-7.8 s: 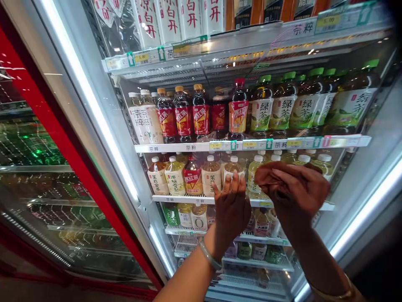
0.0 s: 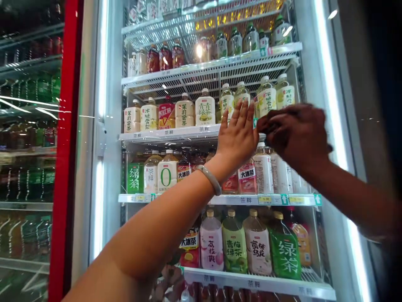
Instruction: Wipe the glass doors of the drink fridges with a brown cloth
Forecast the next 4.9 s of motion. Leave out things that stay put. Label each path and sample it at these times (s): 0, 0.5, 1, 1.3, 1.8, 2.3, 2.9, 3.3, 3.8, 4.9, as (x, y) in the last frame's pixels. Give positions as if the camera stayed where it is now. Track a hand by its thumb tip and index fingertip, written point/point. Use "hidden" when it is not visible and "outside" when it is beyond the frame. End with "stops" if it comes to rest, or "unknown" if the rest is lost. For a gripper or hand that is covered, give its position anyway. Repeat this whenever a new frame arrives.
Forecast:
brown cloth: (286, 124) (252, 144) (238, 166) (239, 134) (245, 159) (251, 165) (236, 188) (261, 182) (258, 185) (296, 183)
left hand: (254, 130)/(254, 104) (219, 158)/(219, 134) (212, 174)/(212, 151) (211, 177)/(209, 154) (210, 180)/(209, 158) (210, 185)/(209, 163) (210, 189)/(208, 167) (211, 191)/(207, 168) (210, 192)/(207, 169) (255, 184)/(251, 159)
right hand: (266, 131)/(267, 120) (239, 149)/(236, 136) (225, 172)/(221, 156) (231, 143)/(227, 130) (235, 172)/(229, 159) (240, 176)/(238, 159) (223, 198)/(222, 181) (245, 190)/(248, 171) (244, 193)/(245, 175) (278, 198)/(282, 178)

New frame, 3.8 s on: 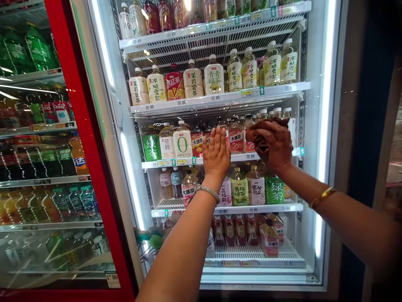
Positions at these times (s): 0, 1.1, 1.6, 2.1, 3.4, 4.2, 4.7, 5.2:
brown cloth: (265, 136) (291, 131) (300, 133) (317, 124) (284, 177) (271, 186) (274, 184) (237, 187)
left hand: (226, 147)/(224, 129) (261, 137)/(259, 117) (261, 138)/(259, 118) (261, 139)/(260, 118) (263, 181)/(264, 165) (254, 190)/(252, 174) (246, 195)/(243, 178) (268, 221)/(257, 188)
right hand: (254, 143)/(255, 130) (277, 144)/(282, 129) (286, 143)/(283, 135) (303, 126)/(298, 118) (271, 180)/(268, 172) (262, 190)/(260, 181) (267, 185)/(267, 174) unknown

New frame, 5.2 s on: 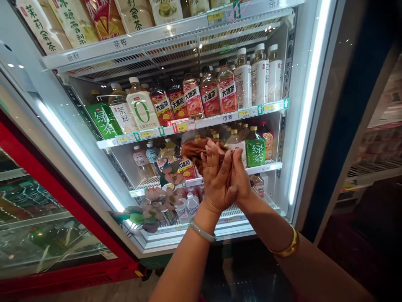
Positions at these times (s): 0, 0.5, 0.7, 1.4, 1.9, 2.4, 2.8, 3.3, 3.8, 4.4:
brown cloth: (202, 153) (213, 165) (209, 165) (181, 160) (177, 167) (180, 166) (194, 167) (195, 166) (204, 165) (195, 157)
left hand: (238, 185)/(226, 151) (223, 173)/(222, 159) (216, 169)/(218, 157) (192, 162)/(183, 151) (189, 169)/(181, 160) (190, 169)/(181, 160) (200, 170)/(198, 160) (200, 168)/(197, 158) (208, 168)/(207, 157) (201, 162)/(196, 150)

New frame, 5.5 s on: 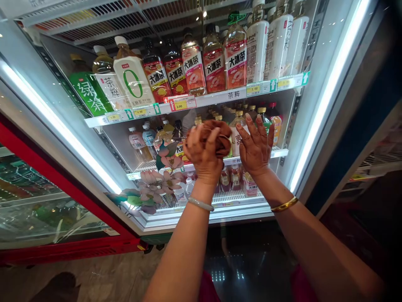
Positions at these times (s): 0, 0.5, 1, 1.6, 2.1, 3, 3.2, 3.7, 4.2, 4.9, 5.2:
brown cloth: (214, 139) (220, 140) (228, 158) (223, 153) (218, 140) (195, 151) (219, 162) (176, 163) (171, 169) (141, 170) (176, 174)
left hand: (219, 145)/(217, 131) (223, 145)/(224, 132) (228, 158)/(231, 147) (223, 156)/(227, 143) (219, 145)/(217, 128) (205, 154)/(194, 143) (219, 163)/(222, 152) (180, 166)/(170, 155) (174, 173)/(170, 161) (151, 172)/(136, 163) (183, 177)/(176, 164)
right hand: (240, 141)/(236, 125) (239, 142)/(237, 125) (238, 142)/(236, 126) (239, 142)/(237, 125) (240, 142)/(237, 125) (240, 142)/(237, 126) (239, 142)/(236, 126) (239, 143)/(237, 126) (178, 164)/(163, 150) (179, 162)/(166, 148) (179, 162)/(169, 148)

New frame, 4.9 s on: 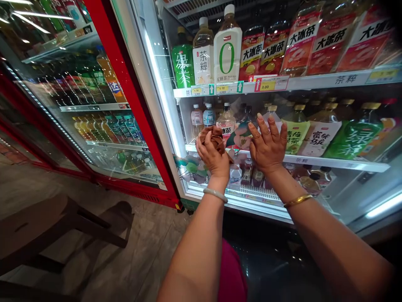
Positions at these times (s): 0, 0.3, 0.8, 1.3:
brown cloth: (212, 140) (243, 152) (242, 149) (277, 137)
left hand: (220, 144)/(210, 133) (248, 157)/(246, 143) (253, 157)/(237, 143) (281, 153)/(271, 131)
right hand: (251, 141)/(249, 124) (251, 141)/(248, 125) (261, 163)/(247, 152) (277, 162)/(274, 154)

